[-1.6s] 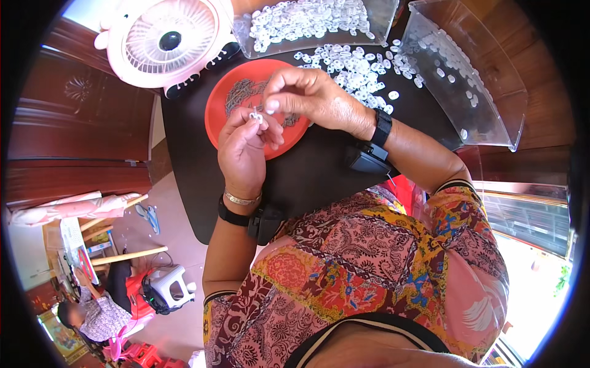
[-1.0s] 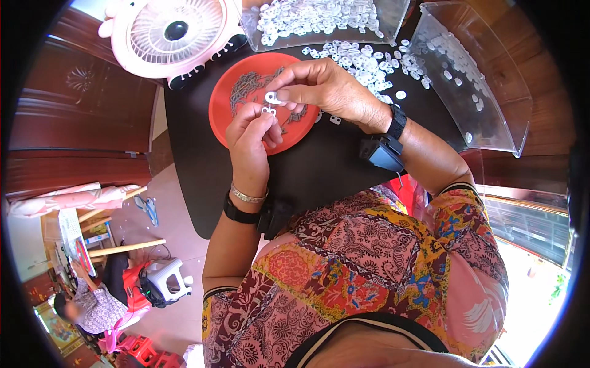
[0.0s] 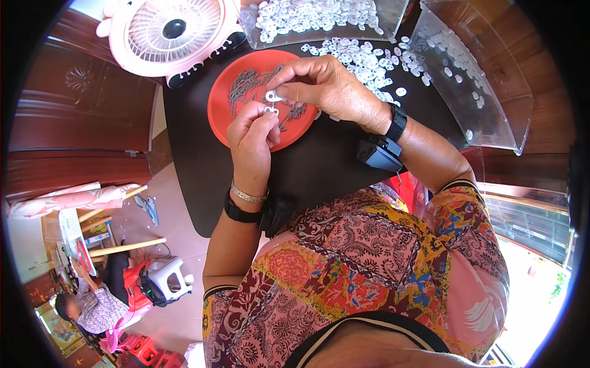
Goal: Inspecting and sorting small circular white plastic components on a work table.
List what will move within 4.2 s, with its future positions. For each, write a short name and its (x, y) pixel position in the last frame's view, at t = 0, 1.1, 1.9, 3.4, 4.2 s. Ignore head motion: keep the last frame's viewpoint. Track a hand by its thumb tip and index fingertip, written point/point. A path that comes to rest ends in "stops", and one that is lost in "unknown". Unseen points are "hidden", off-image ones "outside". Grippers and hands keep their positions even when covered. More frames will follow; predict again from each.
white plastic two-hole insert: (271, 111) hidden (269, 112) (272, 107) (282, 116)
white oval plastic shell: (273, 96) (273, 92) (269, 99) (278, 105) (289, 114)
right hand: (280, 94)/(271, 92) (281, 90)/(270, 87) (277, 99)/(268, 96) (295, 119)/(271, 103) (288, 137)/(282, 106)

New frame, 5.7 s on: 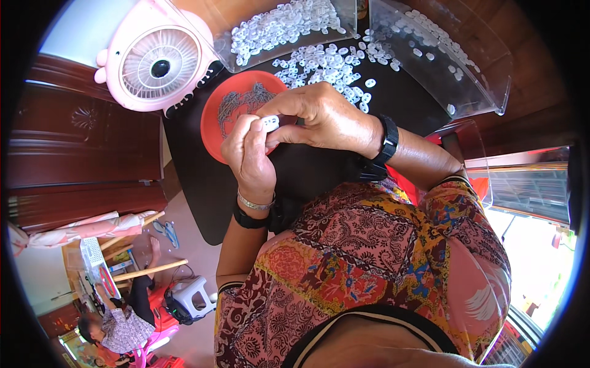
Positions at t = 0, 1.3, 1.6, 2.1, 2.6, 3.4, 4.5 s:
white plastic two-hole insert: hidden hidden hidden hidden (240, 111) (259, 112) (208, 47)
left hand: (255, 120)/(267, 130) (261, 121)/(273, 132) (266, 120)/(276, 131) (266, 114)/(276, 123) (233, 112)/(247, 114) (253, 108)/(265, 116) (198, 49)/(216, 55)
right hand: (274, 144)/(264, 118) (358, 70)/(360, 65) (356, 75)/(359, 70) (279, 115)/(277, 109) (276, 98)/(271, 93) (292, 77)/(293, 70) (286, 76)/(281, 70)

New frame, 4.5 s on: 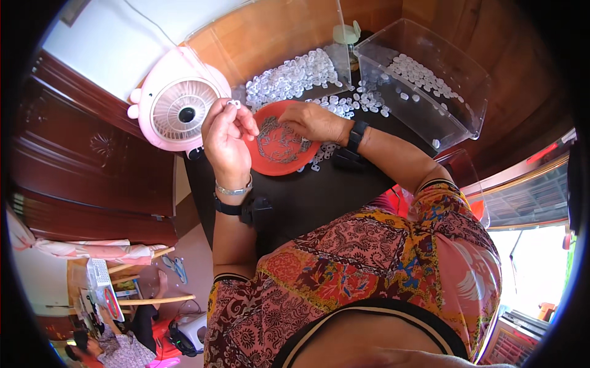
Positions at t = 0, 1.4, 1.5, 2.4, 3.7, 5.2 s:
white plastic two-hole insert: (234, 104) (239, 111) (256, 110) (274, 117) (278, 121) (280, 123)
left hand: (226, 105)/(240, 111) (235, 112)/(244, 117) (253, 111)/(259, 117) (268, 117)/(276, 120) (277, 122)/(274, 133) (279, 123)/(276, 135)
right hand: (293, 126)/(289, 122) (281, 105)/(286, 112) (281, 102)/(287, 112) (283, 120)/(282, 119) (284, 115)/(286, 116) (283, 120)/(284, 118)

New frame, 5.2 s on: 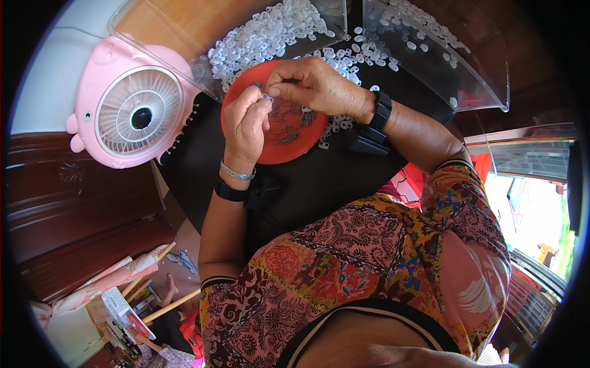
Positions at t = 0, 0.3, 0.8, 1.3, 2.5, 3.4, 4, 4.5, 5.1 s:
white plastic two-hole insert: (266, 98) (265, 96) (267, 99) (252, 90) (264, 92) stops
left hand: (265, 99)/(264, 114) (265, 97)/(265, 111) (268, 101)/(268, 115) (251, 92)/(255, 102) (259, 93)/(271, 99) (262, 96)/(270, 104) (264, 95)/(275, 101) (261, 96)/(267, 104) (265, 95)/(271, 105)
right hand: (272, 94)/(271, 89) (273, 88)/(270, 88) (275, 95)/(276, 90) (317, 42)/(322, 41) (277, 84)/(272, 81) (277, 77)/(266, 74) (275, 81)/(274, 81) (276, 77)/(273, 77) (275, 83)/(271, 81)

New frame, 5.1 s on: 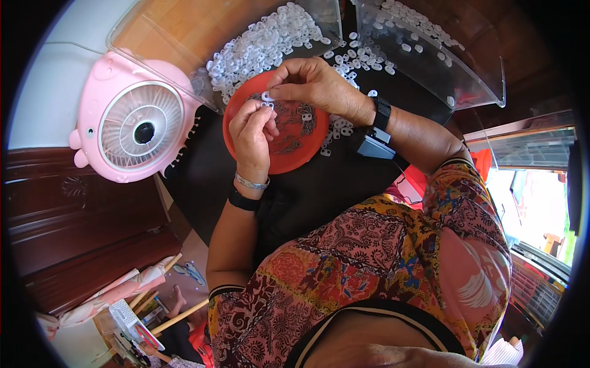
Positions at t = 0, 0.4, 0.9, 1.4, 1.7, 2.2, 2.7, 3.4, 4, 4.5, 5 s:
white oval plastic shell: (267, 97) (268, 91) (267, 95) (264, 99) (269, 103) (274, 108) (275, 109) hidden hidden hidden hidden
white plastic two-hole insert: hidden hidden hidden hidden hidden hidden hidden hidden (315, 75) (294, 89) (274, 103)
left hand: (265, 106)/(272, 115) (265, 106)/(273, 114) (267, 107)/(273, 115) (262, 106)/(272, 109) (259, 105)/(274, 105) (260, 104)/(276, 102) (261, 107)/(277, 106) (251, 107)/(271, 112) (251, 103)/(265, 106) (262, 103)/(274, 105) (270, 105)/(280, 109)
right hand: (274, 94)/(271, 92) (275, 90)/(272, 89) (275, 92)/(272, 91) (274, 111)/(269, 98) (276, 117)/(270, 99) (277, 120)/(265, 99) (277, 118)/(268, 105) (307, 66)/(306, 46) (305, 85)/(303, 77) (300, 109)/(296, 104) (283, 105)/(278, 98)

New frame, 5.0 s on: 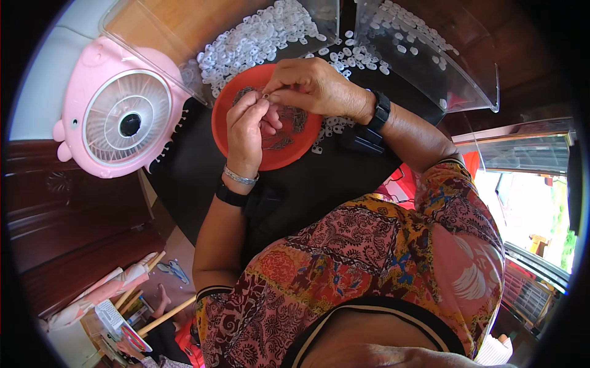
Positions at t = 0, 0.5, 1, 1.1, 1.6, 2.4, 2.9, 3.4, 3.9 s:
right hand: (276, 99)/(271, 92) (278, 103)/(273, 95) (277, 105)/(275, 96) (278, 103)/(273, 96) (277, 107)/(266, 97) (286, 111)/(284, 104) (287, 115)/(282, 109) (290, 115)/(287, 112) (291, 113)/(289, 108)

